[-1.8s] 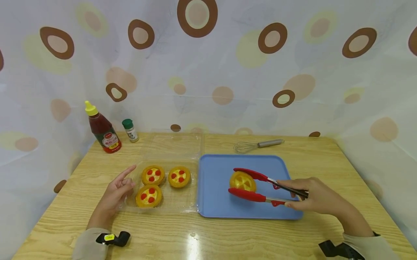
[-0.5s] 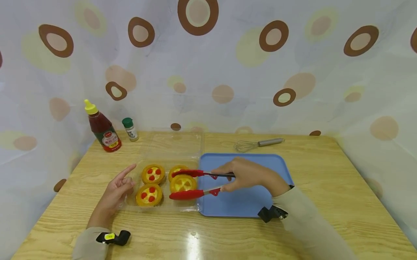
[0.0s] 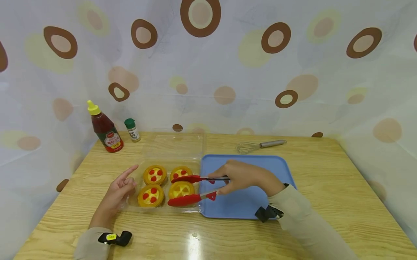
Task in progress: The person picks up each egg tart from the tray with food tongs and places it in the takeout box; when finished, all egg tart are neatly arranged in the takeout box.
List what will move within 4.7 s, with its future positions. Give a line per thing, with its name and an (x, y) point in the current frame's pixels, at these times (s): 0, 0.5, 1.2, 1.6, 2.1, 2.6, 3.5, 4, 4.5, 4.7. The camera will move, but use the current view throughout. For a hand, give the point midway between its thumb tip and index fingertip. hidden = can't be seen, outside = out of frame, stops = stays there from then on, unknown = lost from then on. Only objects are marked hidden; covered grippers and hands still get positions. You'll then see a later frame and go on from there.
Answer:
red-tipped metal tongs: (210, 186) (209, 188) (210, 187) (211, 187) (211, 187) (213, 185) (236, 185) (256, 185) (287, 176) (300, 174)
right hand: (217, 184) (215, 185) (217, 184) (217, 184) (218, 183) (221, 181) (243, 182) (264, 182) (294, 177) (304, 174)

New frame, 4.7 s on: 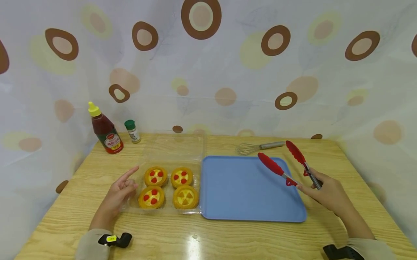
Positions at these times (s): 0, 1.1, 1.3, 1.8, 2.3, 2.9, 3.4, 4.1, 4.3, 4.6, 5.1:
red-tipped metal tongs: (300, 175) (316, 178) stops
left hand: (147, 173) (146, 173) (146, 173) (146, 173) (146, 173) (146, 172) (145, 173) (145, 173) (144, 173) (143, 171) (126, 174)
right hand: (304, 175) (317, 171) (318, 172) (320, 174) (305, 165) (235, 153) (222, 143) (218, 134) (216, 130) (217, 137) (209, 168)

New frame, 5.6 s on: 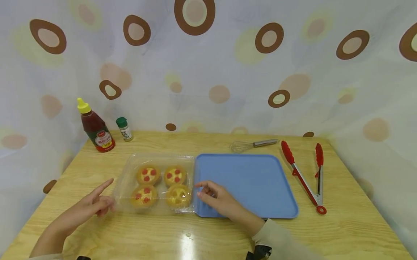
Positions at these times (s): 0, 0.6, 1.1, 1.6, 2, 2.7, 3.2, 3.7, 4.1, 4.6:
clear plastic takeout box: (158, 183) (157, 184) (158, 180) (160, 175) stops
left hand: (121, 185) (122, 187) (125, 182) (128, 176) stops
right hand: (201, 188) (198, 192) (198, 184) (198, 180) stops

